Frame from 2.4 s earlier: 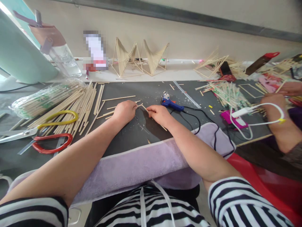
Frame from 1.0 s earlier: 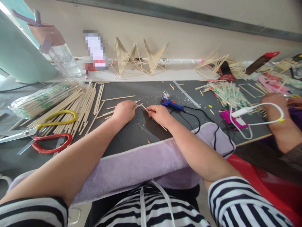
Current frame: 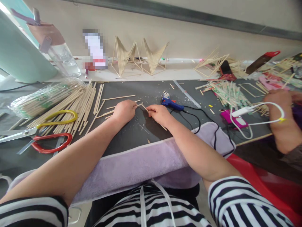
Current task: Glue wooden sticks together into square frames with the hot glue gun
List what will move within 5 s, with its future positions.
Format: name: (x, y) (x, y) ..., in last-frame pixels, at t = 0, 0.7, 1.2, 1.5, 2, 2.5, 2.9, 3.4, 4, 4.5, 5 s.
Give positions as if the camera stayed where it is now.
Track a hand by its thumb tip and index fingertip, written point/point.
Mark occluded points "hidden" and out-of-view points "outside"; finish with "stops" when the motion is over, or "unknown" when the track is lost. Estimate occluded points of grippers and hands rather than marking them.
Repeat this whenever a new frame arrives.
thin wooden stick: (154, 117) (154, 117) (154, 117) (154, 117) (154, 118) (154, 118) (154, 119) (156, 123) (157, 123) (155, 123) (154, 124)

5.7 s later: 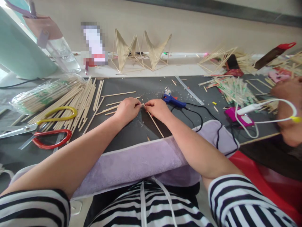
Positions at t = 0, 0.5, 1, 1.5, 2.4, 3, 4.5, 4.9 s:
thin wooden stick: (125, 110) (125, 110) (125, 110) (125, 111) (126, 109) (132, 90) (123, 85) (122, 85)
thin wooden stick: (154, 121) (154, 121) (154, 121) (154, 122) (155, 121) (158, 111) (152, 112) (152, 113)
left hand: (141, 105)/(141, 106) (141, 106)/(141, 107) (140, 106)/(140, 107) (140, 106)/(141, 108) (141, 105)/(143, 106) (144, 97)/(145, 94) (156, 94)/(154, 98) (155, 95)/(154, 99)
right hand: (145, 107)/(143, 108) (145, 108)/(143, 108) (145, 107)/(142, 106) (145, 108)/(142, 107) (146, 103)/(146, 106) (153, 89)/(154, 92) (154, 92)/(153, 95) (154, 92)/(154, 96)

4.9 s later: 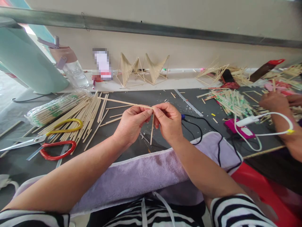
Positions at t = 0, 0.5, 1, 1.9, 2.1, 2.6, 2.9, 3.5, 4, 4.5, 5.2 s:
thin wooden stick: (126, 103) (125, 103) (125, 103) (127, 115) (126, 119) (124, 118) (126, 120) (130, 120) (127, 120) (128, 123) (128, 122)
thin wooden stick: (152, 127) (153, 127) (152, 126) (158, 131) (162, 129) (167, 127) (163, 125) stops
left hand: (154, 111)/(154, 114) (154, 112)/(154, 114) (151, 111)/(151, 113) (144, 113)/(146, 113) (144, 113)/(144, 116) (144, 112)/(144, 116) (146, 117)/(147, 121) (150, 116)/(149, 121) (149, 117)/(148, 124) (148, 121)/(146, 126) (149, 121)/(147, 125)
right hand: (154, 108)/(154, 110) (154, 108)/(154, 111) (154, 107)/(153, 109) (149, 110)/(150, 113) (147, 114)/(148, 117) (153, 114)/(153, 117) (148, 116)/(149, 118) (154, 114)/(154, 117) (150, 115)/(150, 117) (153, 118)/(153, 124) (153, 120)/(153, 125)

